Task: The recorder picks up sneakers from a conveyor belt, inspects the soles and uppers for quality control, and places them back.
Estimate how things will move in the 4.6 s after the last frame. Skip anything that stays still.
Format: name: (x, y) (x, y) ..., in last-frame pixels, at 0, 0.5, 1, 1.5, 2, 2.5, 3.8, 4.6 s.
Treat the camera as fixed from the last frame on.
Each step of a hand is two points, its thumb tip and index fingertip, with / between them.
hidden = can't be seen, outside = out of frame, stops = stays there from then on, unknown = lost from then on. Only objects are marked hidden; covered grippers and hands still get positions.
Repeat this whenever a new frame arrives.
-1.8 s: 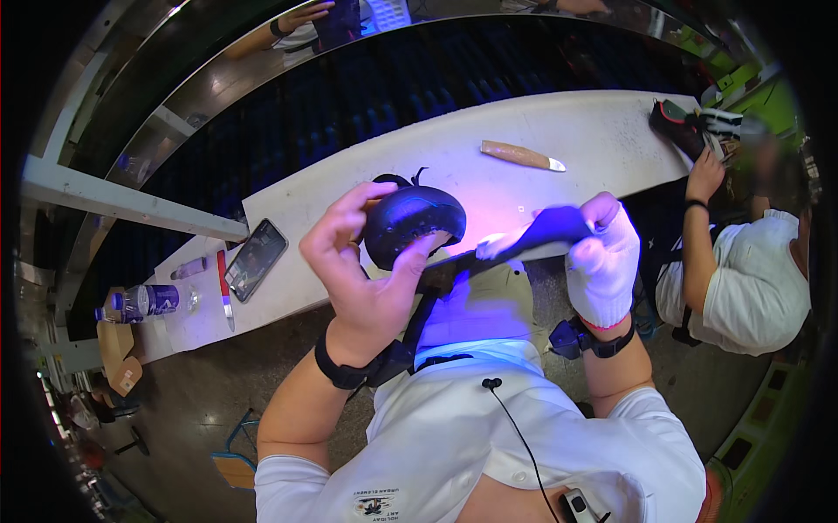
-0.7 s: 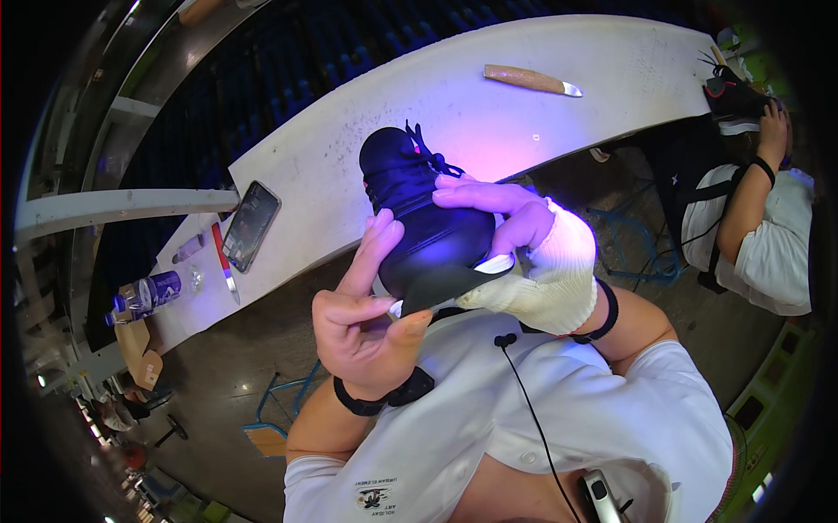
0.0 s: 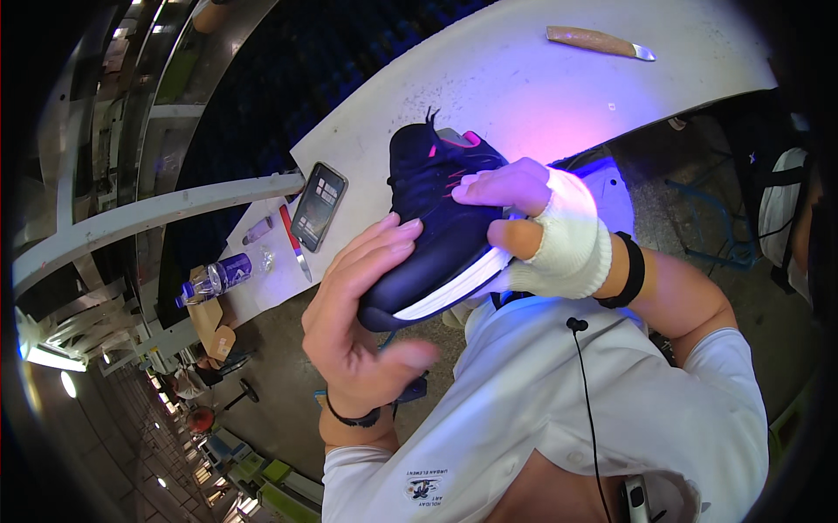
black sneaker upper with pink trim: (436, 216) (426, 228) (413, 239) (420, 234) (540, 153) (541, 149) (555, 104) (406, 98)
white and black shoe sole: (452, 288) (448, 295) (435, 283) (452, 268) (581, 220) (580, 223) (563, 152) (482, 42)
left hand: (437, 341)/(398, 246) (449, 332)/(397, 274) (423, 322)/(362, 241) (443, 282)/(372, 231) (547, 250)/(538, 186) (583, 233)/(546, 217) (505, 186)/(485, 103) (425, 138)/(381, 71)
right hand: (484, 260)/(494, 234) (476, 284)/(493, 225) (464, 235)/(468, 221) (467, 251)/(468, 240) (615, 303)/(612, 142) (608, 255)/(604, 127) (622, 121)/(623, 112) outside

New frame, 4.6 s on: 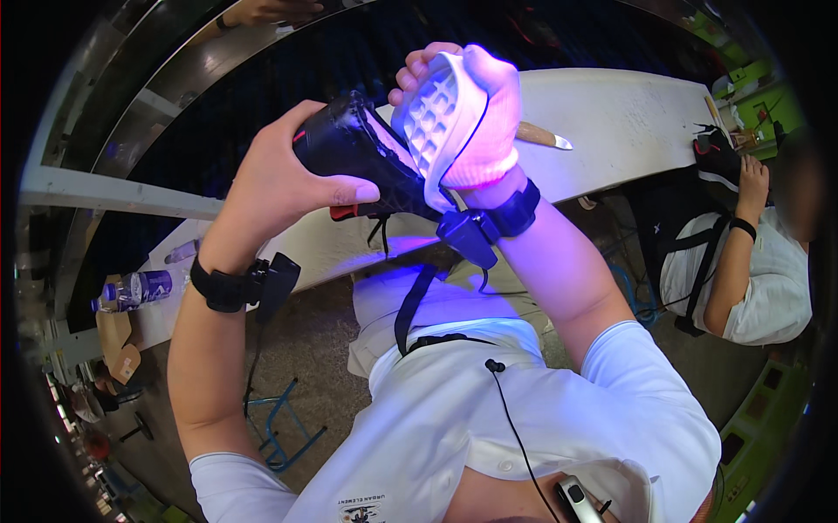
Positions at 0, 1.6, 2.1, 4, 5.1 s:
black sneaker upper with pink trim: (367, 157) (372, 251) hidden hidden hidden
white and black shoe sole: (436, 124) (400, 286) outside hidden hidden
black sneaker upper with pink trim: hidden hidden hidden (405, 180) (397, 137)
left hand: (374, 192)/(350, 129) (370, 320)/(320, 248) (308, 303)/(226, 236) (416, 239)/(384, 167) (400, 165)/(371, 117)
right hand: (471, 49)/(419, 52) (430, 261)/(424, 190) unknown

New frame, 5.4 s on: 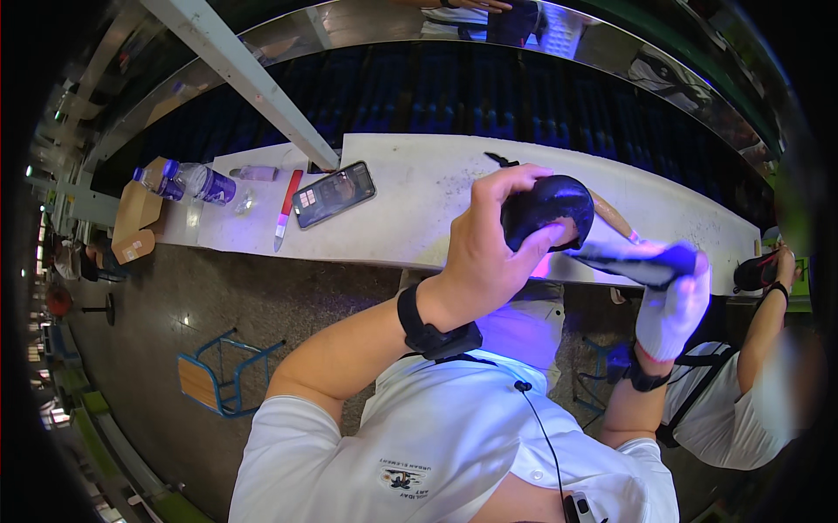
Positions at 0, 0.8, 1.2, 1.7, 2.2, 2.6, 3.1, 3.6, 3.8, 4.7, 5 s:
black sneaker upper with pink trim: (547, 213) (547, 261) (549, 273) (504, 258) (475, 262) (457, 261) (433, 259) (457, 258) (569, 268) (593, 269) (570, 257)
white and black shoe sole: (631, 263) (542, 313) (543, 326) (495, 308) (465, 317) (452, 310) (438, 296) (449, 303) (555, 308) (593, 305) (567, 286)
left hand: (556, 231)/(533, 190) (525, 340)/(494, 297) (534, 353)/(510, 284) (448, 273)/(472, 262) (471, 360)/(461, 278) (426, 333)/(423, 286) (415, 310)/(393, 232) (436, 314)/(444, 225) (498, 313)/(527, 261) (571, 315)/(574, 285) (526, 274)/(543, 254)
right hand: (684, 288)/(671, 250) (545, 332)/(576, 311) (527, 351)/(566, 322) (483, 321)/(522, 297) (471, 328)/(498, 292) (471, 297)/(501, 275) (462, 270)/(466, 244) (473, 287)/(504, 260) (547, 335)/(597, 258) (611, 321)/(628, 288) (604, 304)/(610, 277)

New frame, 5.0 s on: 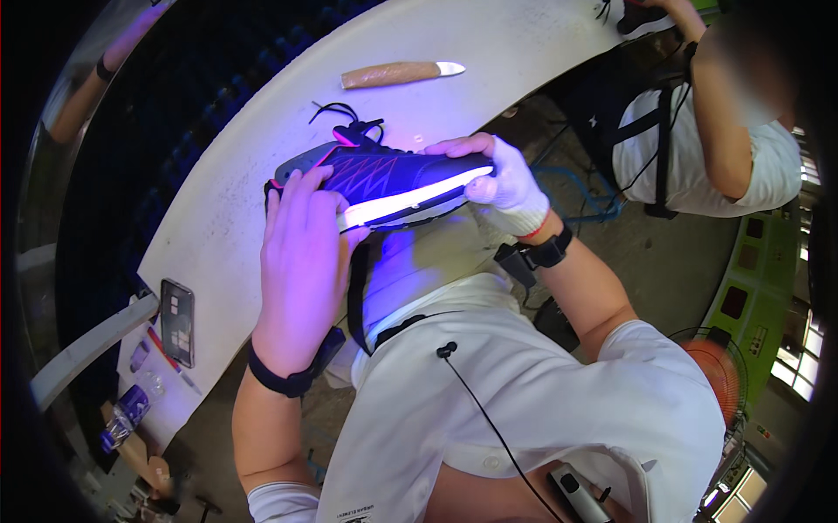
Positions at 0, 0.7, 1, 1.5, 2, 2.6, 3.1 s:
black sneaker upper with pink trim: (373, 177) (271, 201) (208, 221) (203, 227) (280, 174) (383, 273) (259, 298)
white and black shoe sole: (399, 209) (319, 188) (283, 195) (223, 161) (306, 104) (411, 229) (293, 339)
left hand: (350, 233)/(339, 208) (266, 258)/(207, 177) (247, 254)/(175, 151) (223, 234)/(176, 190) (342, 214)/(236, 142) (391, 319)/(341, 202) (294, 370)/(224, 334)
right hand: (460, 191)/(445, 147) (398, 113)/(377, 133) (202, 182)/(184, 121) (165, 82)/(145, 117) (251, 98)/(211, 89) (388, 319)/(312, 185) (329, 304)/(284, 219)

